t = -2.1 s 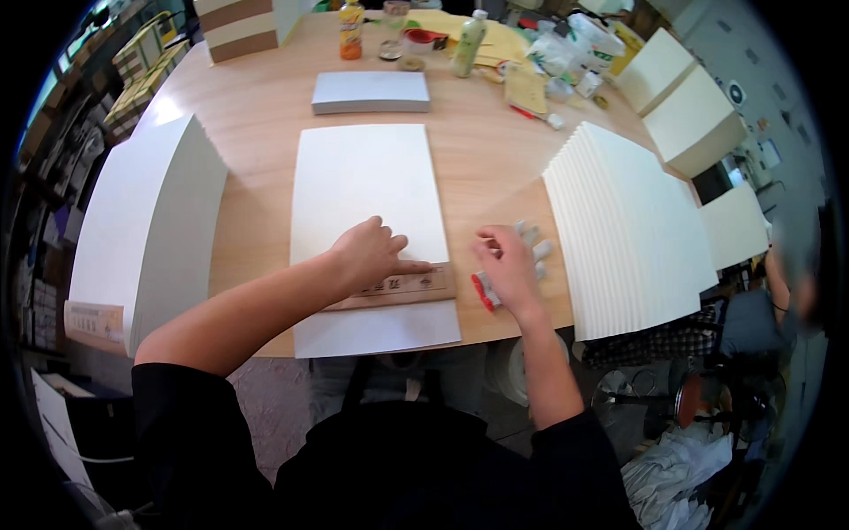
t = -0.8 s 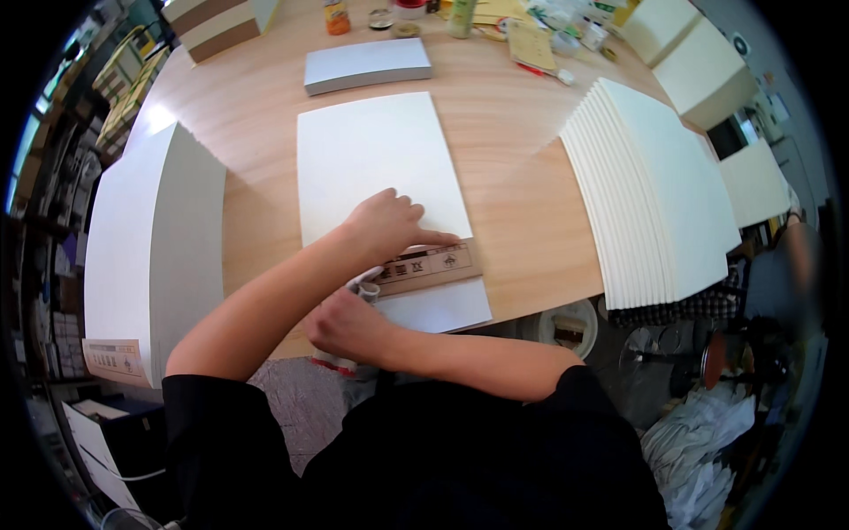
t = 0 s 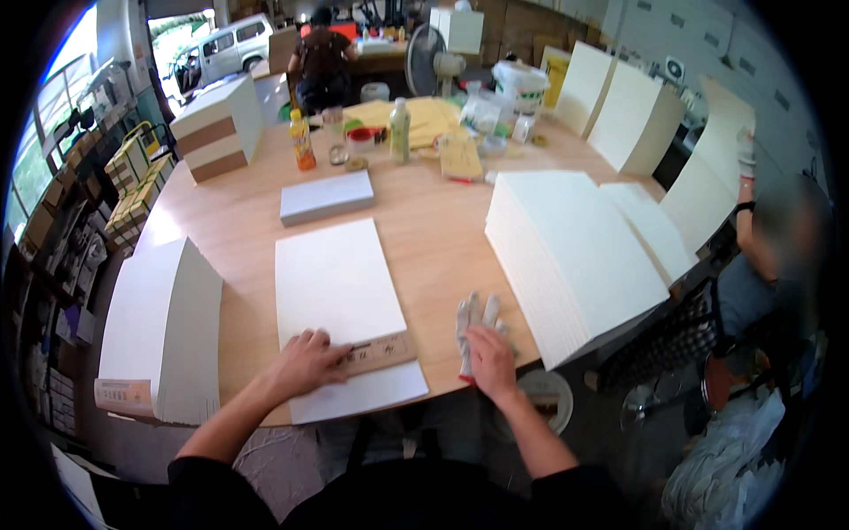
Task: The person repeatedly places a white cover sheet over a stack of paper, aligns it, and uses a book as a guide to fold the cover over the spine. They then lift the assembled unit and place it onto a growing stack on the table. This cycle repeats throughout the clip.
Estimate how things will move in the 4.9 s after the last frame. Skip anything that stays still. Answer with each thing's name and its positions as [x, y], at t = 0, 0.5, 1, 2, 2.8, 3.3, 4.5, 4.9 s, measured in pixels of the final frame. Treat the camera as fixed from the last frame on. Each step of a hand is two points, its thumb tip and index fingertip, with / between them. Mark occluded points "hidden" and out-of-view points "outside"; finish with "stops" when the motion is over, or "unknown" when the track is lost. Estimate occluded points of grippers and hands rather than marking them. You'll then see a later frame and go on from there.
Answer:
white paper pad with brown spine cover: [337, 291] [332, 264] [147, 309] [144, 318] stops
white paper pad: [584, 241] [584, 241] [584, 241] [584, 241] [596, 245] [599, 246] [375, 267] [352, 297]
left hand: [342, 380]/[349, 348] [284, 274]/[287, 274] [124, 398]/[102, 372] [301, 317]/[292, 256] [579, 300]/[584, 289] [574, 300]/[586, 285] [275, 294]/[300, 296] [291, 331]/[297, 341]
right hand: [474, 344]/[468, 334] [379, 283]/[361, 291] [173, 284]/[174, 282] [373, 405]/[367, 400] [564, 357]/[583, 335] [586, 338]/[609, 319] [456, 315]/[439, 299] [423, 326]/[417, 319]

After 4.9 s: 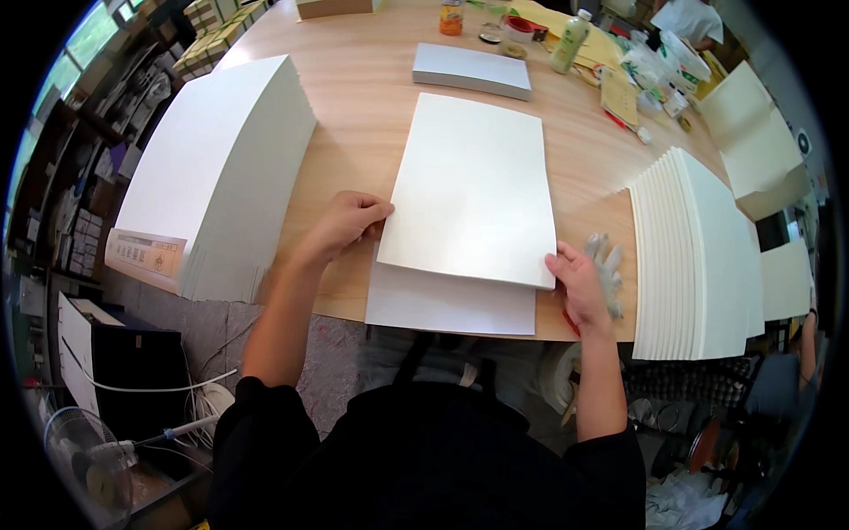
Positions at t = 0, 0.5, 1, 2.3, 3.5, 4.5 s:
white work glove with red cuff: [601, 276] [601, 276] [601, 276] [593, 277] [596, 296] [493, 279]
brown printed cover strip with white back: [451, 302] [451, 302] [451, 302] [462, 308] [452, 272] [445, 279]
left hand: [391, 204]/[392, 217] [377, 222]/[374, 232] [363, 298]/[362, 265] [435, 331]/[464, 272] [415, 267]/[401, 251] [445, 259]/[502, 262]
right hand: [548, 255]/[539, 242] [537, 258]/[534, 246] [536, 261]/[539, 250] [570, 286]/[577, 269] [502, 263]/[522, 269] [470, 303]/[465, 291]

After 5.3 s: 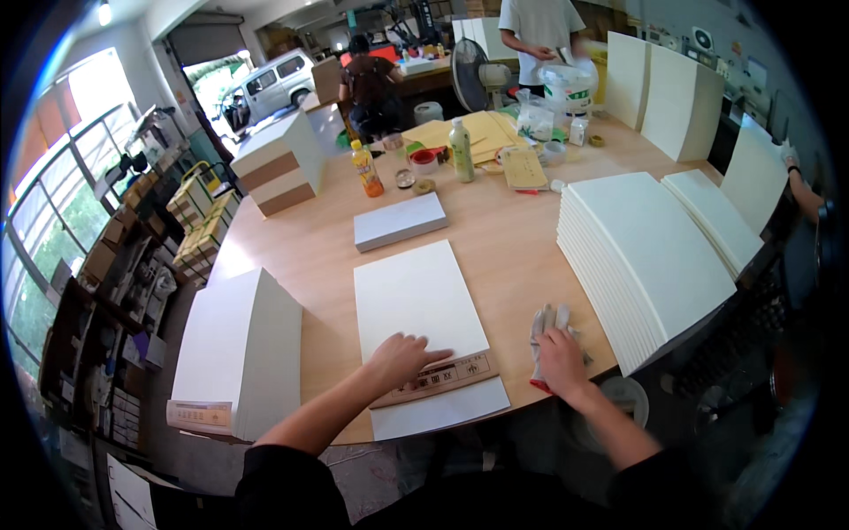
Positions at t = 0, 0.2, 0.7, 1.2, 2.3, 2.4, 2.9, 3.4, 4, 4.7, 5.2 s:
white paper pad: [418, 311] [420, 314] [417, 287] [224, 323] [218, 349] stops
white paper pad: [650, 249] [650, 249] [650, 249] [650, 249] [650, 249] [650, 249] [650, 249] [667, 250] [659, 233] [459, 285] [425, 323]
brown printed cover strip with white back: [440, 376] [441, 377] [418, 319] [224, 397] hidden hidden hidden hidden hidden [199, 417] [199, 417]
left hand: [412, 384]/[450, 353] [419, 402]/[427, 372] [372, 308]/[371, 309] [182, 411]/[172, 392] [416, 267]/[411, 233] [540, 274]/[555, 243] [642, 315]/[663, 296] [647, 294]/[665, 288] [639, 245]/[635, 236] [360, 307]/[383, 305] [377, 357]/[377, 371]
right hand: [539, 351]/[538, 340] [542, 348]/[539, 340] [471, 304]/[458, 315] [262, 302]/[257, 298] [470, 416]/[465, 415] [516, 412]/[513, 407] [608, 388]/[619, 376] [598, 376]/[624, 364] [609, 369]/[633, 359] [550, 328]/[533, 311] [494, 333]/[491, 327]

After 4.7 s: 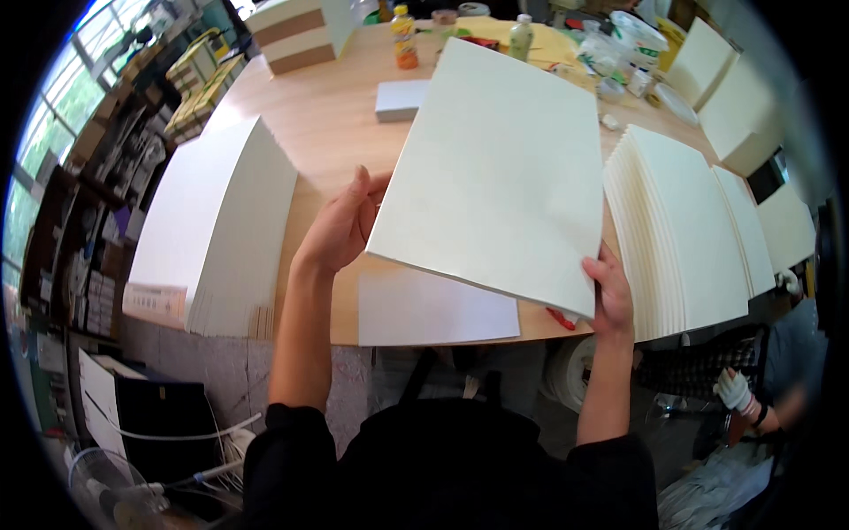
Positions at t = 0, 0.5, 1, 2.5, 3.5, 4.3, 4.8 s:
white work glove with red cuff: [565, 317] [565, 317] [565, 317] [565, 317] [565, 317] [565, 317] [564, 275]
white paper pad: [497, 179] [439, 213] [438, 217] [439, 217] [432, 208] stops
brown printed cover strip with white back: [438, 310] [438, 310] [438, 310] [438, 310] [448, 325] [437, 290] [445, 285]
left hand: [379, 174]/[407, 177] [377, 241]/[373, 258] [356, 259]/[351, 265] [352, 320]/[351, 291] [409, 331]/[426, 278] [407, 285]/[415, 261] [418, 277]/[492, 271]
right hand: [588, 261]/[571, 235] [516, 245]/[511, 238] [515, 251]/[513, 248] [509, 264]/[507, 255] [498, 339]/[499, 287] [491, 272]/[503, 270] [560, 267]/[561, 259]

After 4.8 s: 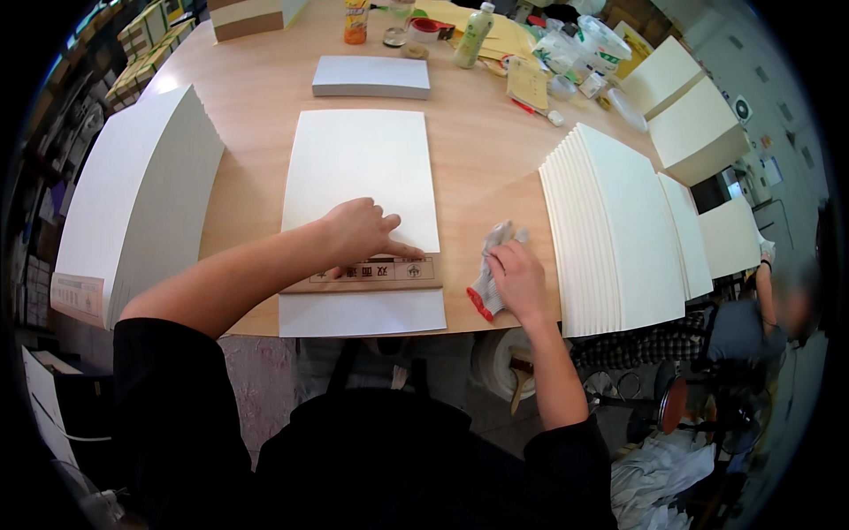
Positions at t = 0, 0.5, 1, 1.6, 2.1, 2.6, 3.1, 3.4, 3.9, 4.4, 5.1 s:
white work glove with red cuff: [495, 269] [365, 289] [508, 263] [502, 272] stops
white paper pad: [362, 189] [362, 189] [362, 189] [363, 168] [129, 160] [91, 220] [109, 210] [102, 207] [107, 176] stops
brown printed cover strip with white back: [369, 273] [386, 280] [365, 272] [366, 229] [80, 303] [70, 304] [102, 298] [80, 302] [73, 298] [73, 298] hidden
left hand: [341, 265]/[418, 260] [370, 262]/[423, 260] [339, 267]/[414, 255] [330, 216]/[330, 210] [72, 272]/[63, 247] [75, 303]/[66, 279] [46, 303]/[65, 269] [51, 311]/[68, 279] [54, 326]/[63, 293] [260, 357]/[266, 369] [542, 237]/[518, 254]
right hand: [490, 259]/[492, 251] [338, 317]/[334, 307] [482, 287]/[480, 284] [483, 209]/[477, 217] [227, 101]/[222, 95] [145, 168]/[163, 175] [239, 50]/[233, 61] [214, 73]/[196, 93] [238, 87]/[228, 101] [510, 380]/[507, 385] [506, 385]/[516, 383]

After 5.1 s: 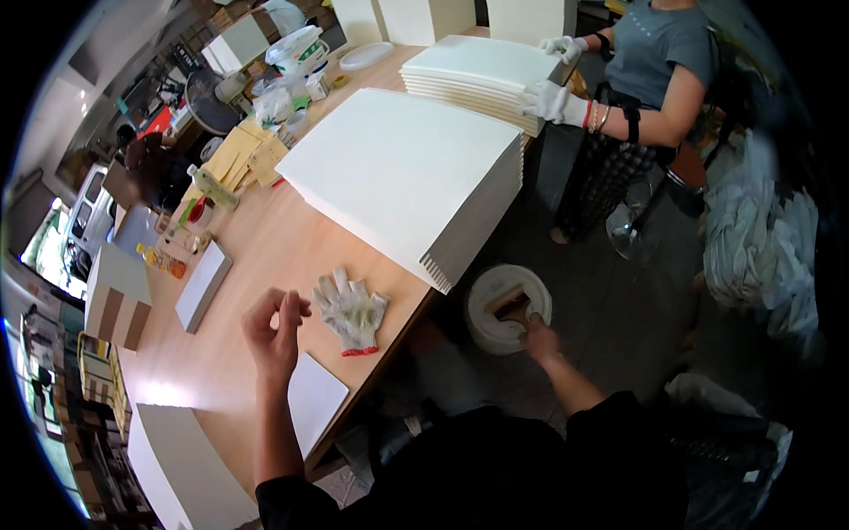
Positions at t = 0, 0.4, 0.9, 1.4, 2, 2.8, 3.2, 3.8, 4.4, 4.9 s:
wide wooden glue brush: [512, 306] [527, 276] [501, 258] [579, 312] [557, 313] [525, 314] [509, 312] [521, 320] [518, 313] [546, 322]
round translucent bucket lid: [509, 306] [509, 306] [509, 306] [507, 306] [499, 268] [481, 284] [473, 290] stops
left hand: [292, 295]/[303, 316] [288, 293]/[303, 309] [488, 377]/[484, 376] [495, 354]/[496, 350] [485, 303]/[482, 294] [466, 309]/[460, 306] [457, 314]/[453, 309] [460, 313]/[454, 308] [462, 322]/[455, 318] [465, 319]/[459, 313]
right hand: [525, 332]/[533, 319] [541, 306]/[532, 299] [518, 298]/[524, 272] [595, 351]/[583, 336] [565, 341]/[567, 328] [540, 326]/[535, 330] [514, 330]/[513, 323] [534, 339]/[532, 334] [539, 328]/[532, 326] [565, 344]/[551, 341]

